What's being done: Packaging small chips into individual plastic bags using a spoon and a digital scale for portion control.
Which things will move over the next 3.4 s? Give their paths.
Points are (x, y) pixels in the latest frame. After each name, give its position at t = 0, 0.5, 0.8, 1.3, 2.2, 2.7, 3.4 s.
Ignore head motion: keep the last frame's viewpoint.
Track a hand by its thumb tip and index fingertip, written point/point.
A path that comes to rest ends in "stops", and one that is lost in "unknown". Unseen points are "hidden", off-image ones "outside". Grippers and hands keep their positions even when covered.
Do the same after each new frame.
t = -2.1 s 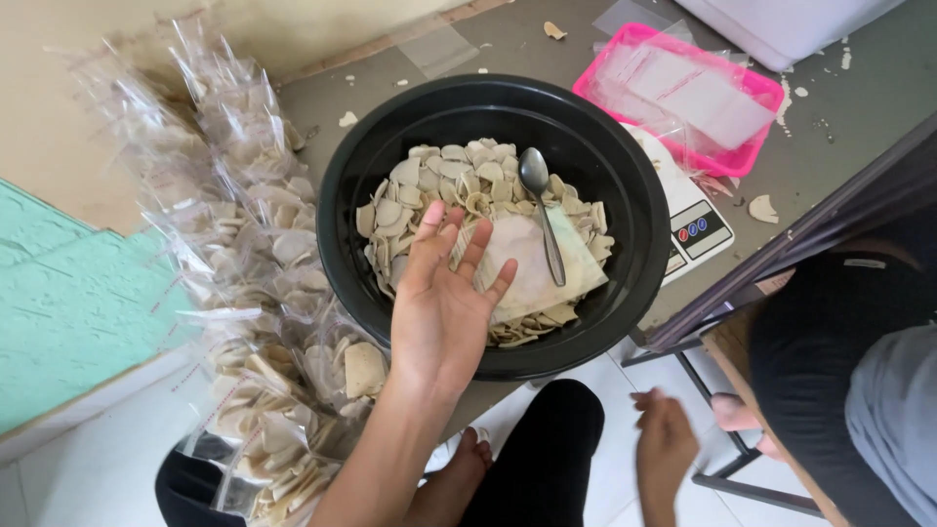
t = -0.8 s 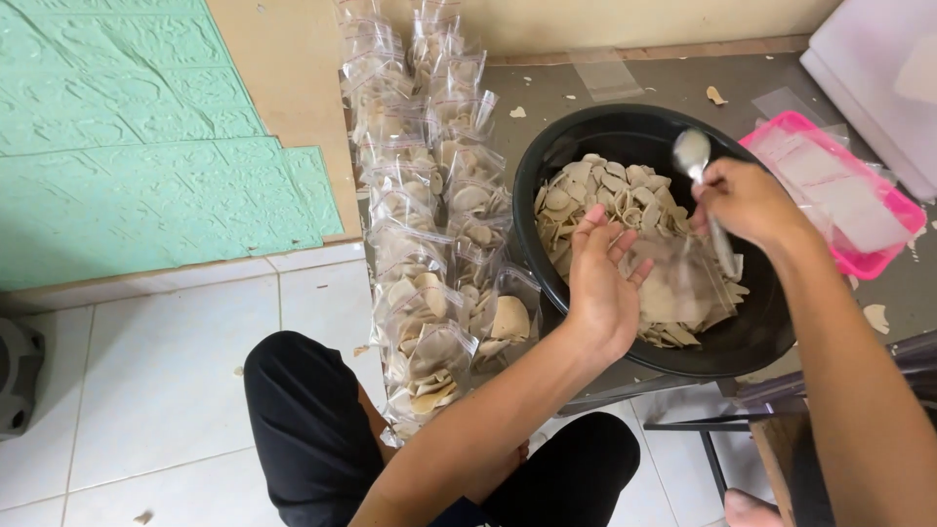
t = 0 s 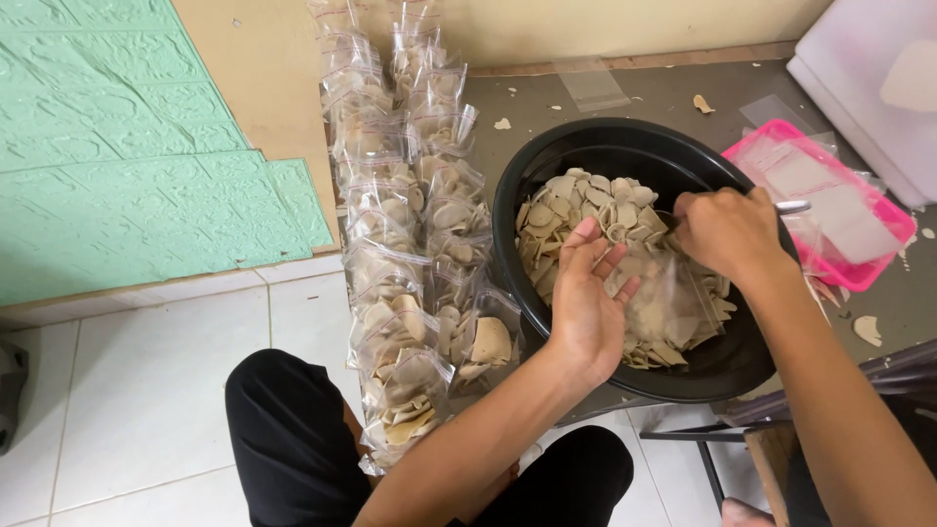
metal spoon: (739, 215) (747, 213) (750, 218) outside (874, 253) (909, 199) (661, 245)
right hand: (690, 224)/(681, 219) (662, 215)/(697, 225) (668, 212)/(704, 234) (867, 195)/(901, 236) (827, 223)/(848, 263) (919, 219)/(913, 233) (844, 210)/(824, 224)

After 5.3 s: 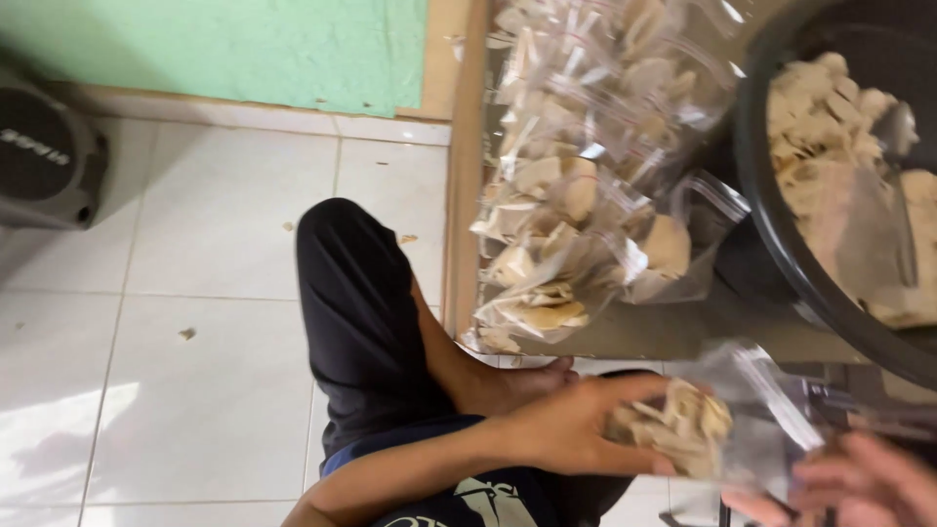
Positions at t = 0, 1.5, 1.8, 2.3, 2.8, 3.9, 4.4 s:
filled plastic bag of chips: (703, 425) (754, 435) (675, 350) (664, 324) (683, 318) (714, 329) (714, 329)
clear plastic bag: (864, 242) (864, 242) (864, 242) (864, 242) (864, 242) (832, 204) outside
left hand: (667, 472)/(702, 395) (671, 491)/(675, 420) (573, 468)/(580, 439) (626, 432)/(637, 403) (624, 429)/(630, 423) (685, 482)/(697, 498) outside
right hand: (798, 526)/(838, 437) (777, 420)/(776, 412) (712, 355)/(711, 349) (700, 310)/(695, 302) (677, 350)/(713, 302) (798, 212)/(861, 219) outside

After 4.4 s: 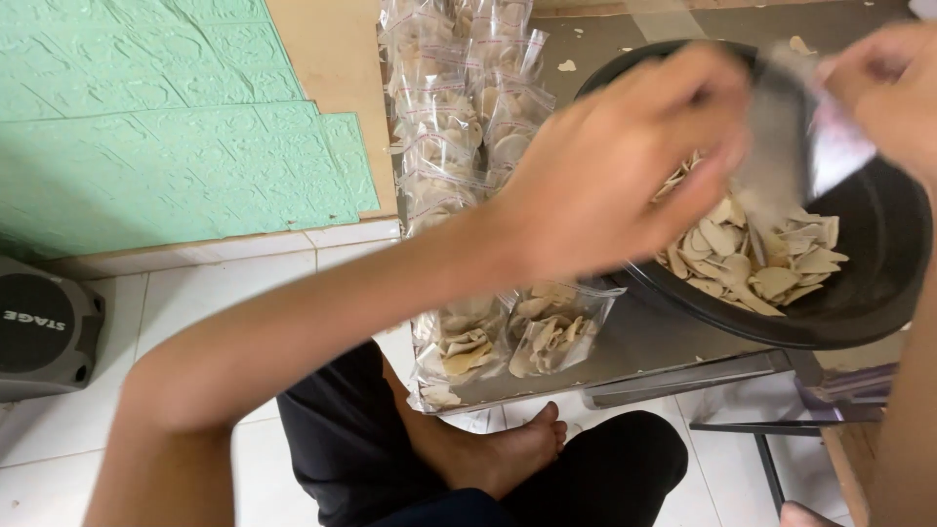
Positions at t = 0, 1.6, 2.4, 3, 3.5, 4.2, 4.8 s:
clear plastic bag: (798, 132) (816, 96) (827, 58) (792, 32) (821, 69) outside (877, 18)
left hand: (727, 149)/(720, 166) (828, 10)/(795, 89) (861, 19)/(823, 51) (787, 24)/(801, 12) (793, 55)/(800, 47) (777, 51)/outside (811, 84)/(860, 29)
right hand: (826, 64)/(819, 80) (858, 30)/(832, 40) (833, 38)/(819, 35) (801, 35)/(800, 25) (885, 67)/(899, 41) (831, 55)/(790, 13) (836, 49)/outside

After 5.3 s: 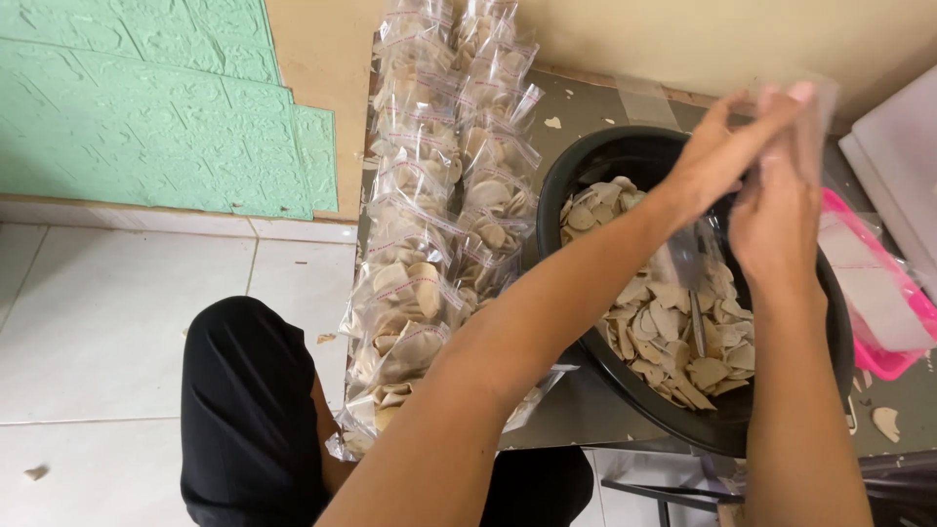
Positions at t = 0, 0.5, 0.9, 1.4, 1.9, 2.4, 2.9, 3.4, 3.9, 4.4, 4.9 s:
metal spoon: (694, 300) (694, 300) (694, 300) (694, 300) (694, 300) (695, 292) (784, 267) (771, 280) (715, 274) (718, 277) (798, 262)
clear plastic bag: (794, 129) (773, 87) (777, 119) (801, 127) (754, 138) (739, 149) (740, 147) (736, 147) (743, 149) (741, 139) (721, 130)
left hand: (802, 102)/(757, 99) (771, 108)/(784, 47) (811, 127)/(824, 88) (830, 160)/(842, 167) (769, 84)/(752, 52) (751, 69)/(723, 52) (742, 66)/(715, 55) (739, 66)/(712, 57) (748, 70)/(718, 61) (734, 58)/(717, 70) (697, 51)/(714, 78)
right hand: (777, 177)/(768, 96) (779, 157)/(785, 107) (800, 133)/(810, 105) (797, 169)/(863, 88) (767, 172)/(744, 142) (684, 314)/(703, 331) (893, 240)/(874, 255) (880, 253)/(831, 268) (764, 260)/(736, 274) (766, 273)/(746, 275) (883, 281)/(855, 281)

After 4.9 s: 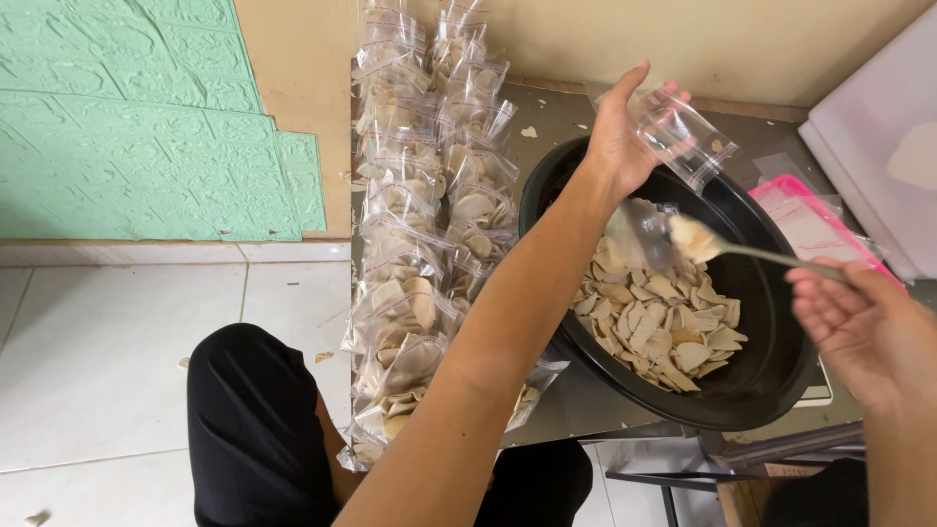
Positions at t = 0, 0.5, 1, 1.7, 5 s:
metal spoon: (761, 255) (783, 177) (757, 222) (718, 289) (662, 368)
clear plastic bag: (679, 135) (687, 138) (659, 114) (663, 119) hidden
left hand: (650, 64)/(669, 86) (649, 67)/(687, 94) (590, 72)/(602, 77) (594, 69)/(604, 76) unknown
right hand: (842, 267)/(817, 268) (869, 192)/(838, 182) unknown

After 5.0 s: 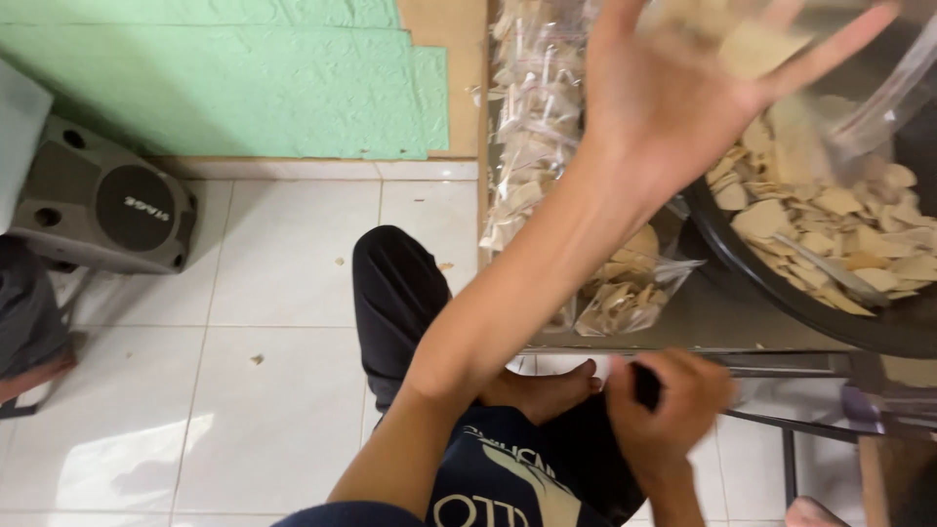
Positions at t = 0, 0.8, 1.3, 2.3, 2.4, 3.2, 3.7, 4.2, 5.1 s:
metal spoon: (832, 271) (804, 232) (815, 216) outside outside hidden hidden outside outside
clear plastic bag: hidden (672, 152) (710, 143) (752, 154) (741, 133) (813, 70) (786, 71) (767, 69) (812, 71)
right hand: (624, 350)/(644, 367) (802, 244)/(801, 235) (827, 221)/(812, 220) outside outside (756, 134)/(768, 98) (736, 154)/(805, 202) outside outside

